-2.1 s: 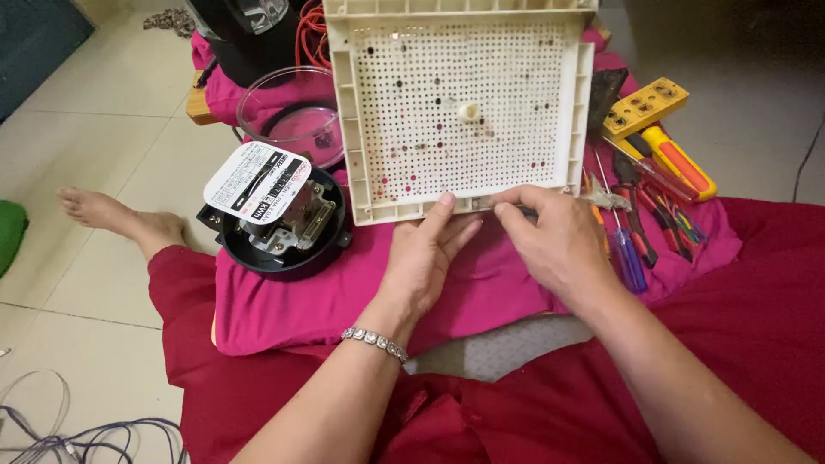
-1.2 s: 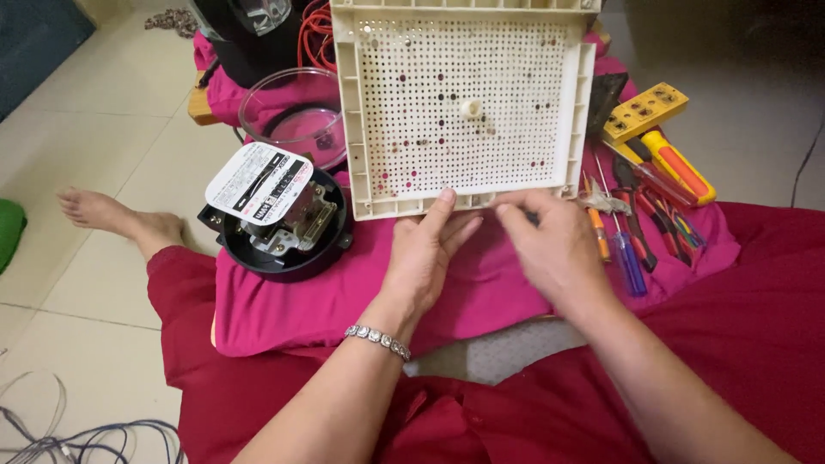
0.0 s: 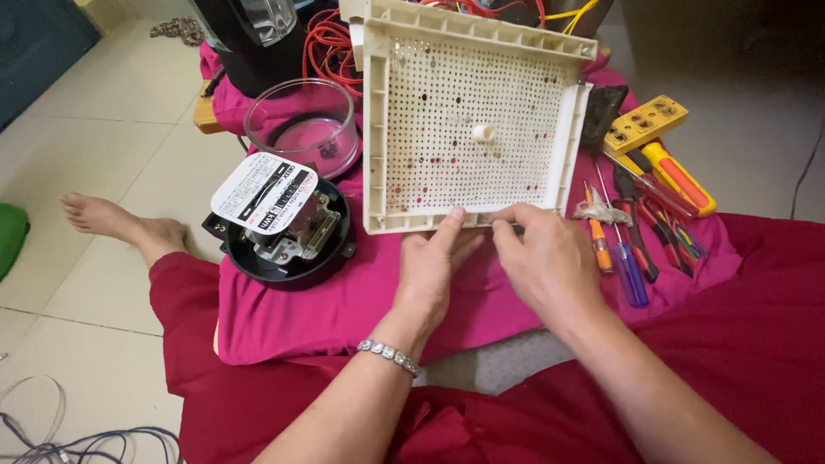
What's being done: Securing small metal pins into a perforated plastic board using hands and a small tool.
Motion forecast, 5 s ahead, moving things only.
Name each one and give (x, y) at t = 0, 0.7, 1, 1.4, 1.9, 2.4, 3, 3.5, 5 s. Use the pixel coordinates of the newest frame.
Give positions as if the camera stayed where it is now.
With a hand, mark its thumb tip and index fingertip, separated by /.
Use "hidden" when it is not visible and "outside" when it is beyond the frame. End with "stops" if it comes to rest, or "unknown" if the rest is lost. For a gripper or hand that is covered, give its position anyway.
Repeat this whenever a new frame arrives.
white perforated plastic board: (472, 126) (461, 133) (446, 140) (449, 138) (432, 141) (461, 137) (439, 152) (437, 151) (453, 161)
small black precision screwdriver: (513, 227) (509, 231) (491, 226) (513, 226) (511, 216) (520, 229) (494, 231) stops
left hand: (459, 209)/(448, 209) (454, 211)/(449, 212) (435, 207)/(438, 216) (438, 206)/(438, 216) (425, 205)/(425, 211) (446, 209)/(440, 211) (464, 214)/(437, 212) (455, 215)/(436, 221) (464, 222)/(438, 224)
right hand: (501, 225)/(492, 227) (496, 228)/(487, 226) (497, 227)/(489, 223) (494, 226)/(487, 221) (514, 215)/(512, 217) (499, 227)/(492, 223) (487, 234)/(478, 230) (489, 226)/(481, 225) (496, 226)/(493, 233)

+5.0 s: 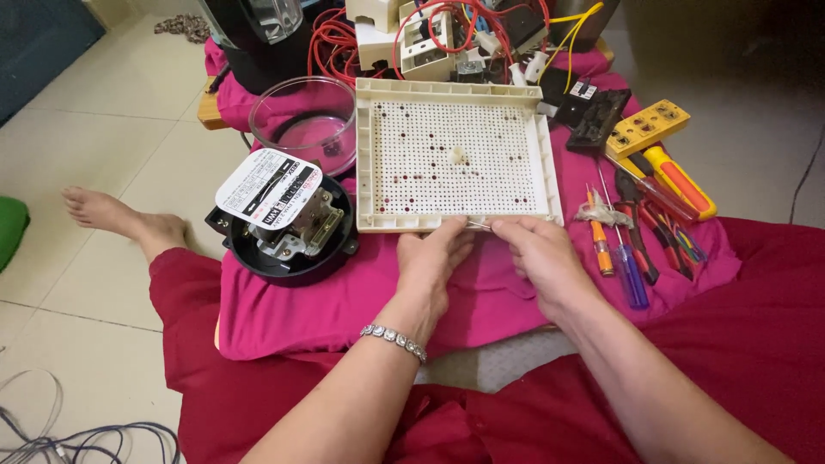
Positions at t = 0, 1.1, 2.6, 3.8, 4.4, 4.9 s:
white perforated plastic board: (455, 157) (459, 153) (454, 121) (454, 125) (441, 135) (456, 123)
small black precision screwdriver: (490, 228) hidden hidden (497, 216) (509, 209) (512, 229)
left hand: (465, 218)/(439, 220) (458, 205)/(430, 204) (455, 209)/(423, 195) (450, 199)/(423, 193) (436, 202)/(417, 200) (446, 208)/(433, 202)
right hand: (497, 222)/(493, 229) (486, 219)/(487, 225) (498, 207)/(484, 201) (498, 215)/(488, 209) (515, 214)/(508, 209) (501, 227)/(493, 221)

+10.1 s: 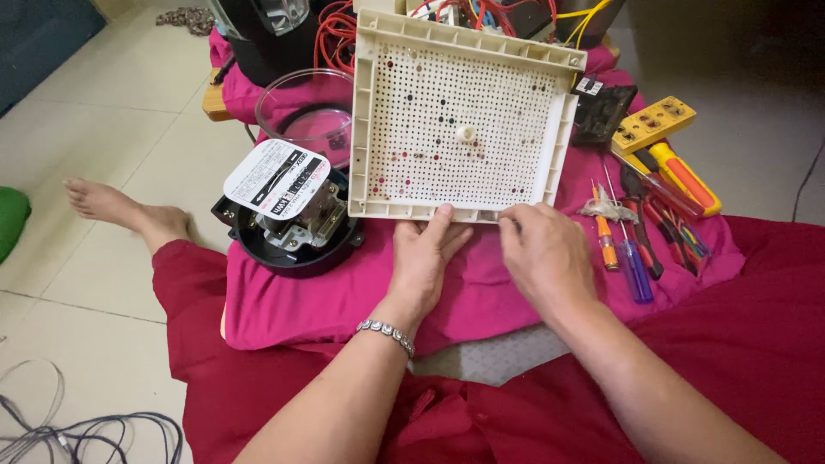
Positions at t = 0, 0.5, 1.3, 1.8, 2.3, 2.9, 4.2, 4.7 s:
white perforated plastic board: (462, 126) (466, 127) (465, 129) (461, 131) (460, 127) (461, 128) (459, 154) (463, 156)
small black precision screwdriver: (514, 224) hidden hidden (533, 227) (525, 224) (515, 229) (507, 242) (502, 251)
left hand: (445, 206)/(434, 199) (448, 206)/(437, 201) (449, 207)/(436, 201) (444, 207)/(432, 202) (446, 206)/(431, 201) (448, 207)/(433, 200) (470, 204)/(446, 226) (462, 211)/(428, 229)
right hand: (508, 223)/(503, 223) (510, 224)/(507, 224) (511, 220)/(499, 228) (522, 229)/(510, 227) (514, 222)/(506, 220) (502, 228)/(494, 223) (496, 253)/(487, 240) (510, 253)/(493, 249)

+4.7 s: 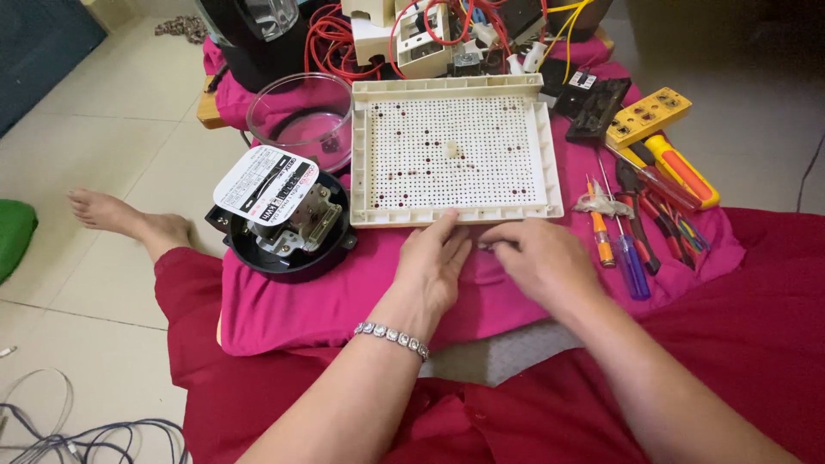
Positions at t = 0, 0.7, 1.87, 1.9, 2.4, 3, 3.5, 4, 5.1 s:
white perforated plastic board: (452, 152) (457, 161) (436, 119) (438, 119) (435, 128) (433, 124) (445, 117) (437, 119) (455, 120)
small black precision screwdriver: (495, 246) (520, 223) (640, 178) (640, 178) (638, 183) (604, 183) (531, 189) (538, 207) hidden
small dirty white rag: (601, 204) (601, 204) (600, 202) (600, 201) (602, 201) (563, 189) (505, 209) (507, 216) (483, 221)
left hand: (453, 208)/(421, 227) (477, 202)/(469, 213) (464, 200)/(473, 203) (466, 200)/(475, 205) (461, 200)/(462, 204) (459, 201)/(457, 207) (470, 206)/(453, 192) stops
right hand: (503, 247)/(486, 244) (521, 231)/(506, 217) (622, 197)/(622, 191) (624, 195)/(623, 188) (620, 194)/(631, 195) (575, 193)/(569, 190) (514, 211)/(523, 208) (540, 216)/(533, 204) (490, 232)/(488, 225)

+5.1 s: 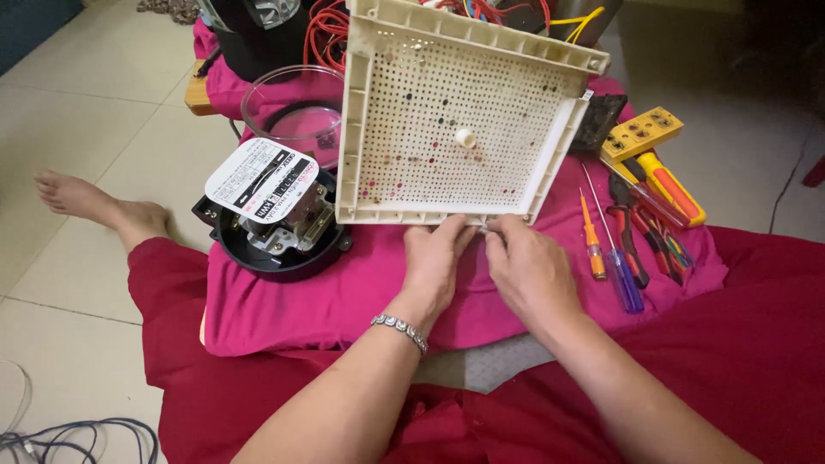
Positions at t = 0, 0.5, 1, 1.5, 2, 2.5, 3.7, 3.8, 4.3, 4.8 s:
white perforated plastic board: (462, 126) (454, 129) (449, 129) (456, 127) (448, 126) (440, 126) (435, 123) (437, 124) (434, 123) (440, 120)
small black precision screwdriver: hidden hidden hidden hidden hidden hidden (586, 194) (578, 227) stops
orange screwdriver: (590, 240) (590, 240) (590, 240) (590, 240) (590, 240) hidden hidden (589, 222) (600, 212) (517, 239)
right hand: (492, 240)/(488, 232) (494, 243)/(491, 234) (514, 236)/(509, 228) (498, 237)/(491, 231) (501, 237)/(491, 228) (501, 236)/(488, 228) (595, 202)/(586, 210) (598, 216)/(595, 212) (606, 222)/(608, 206) (519, 245)/(506, 238)

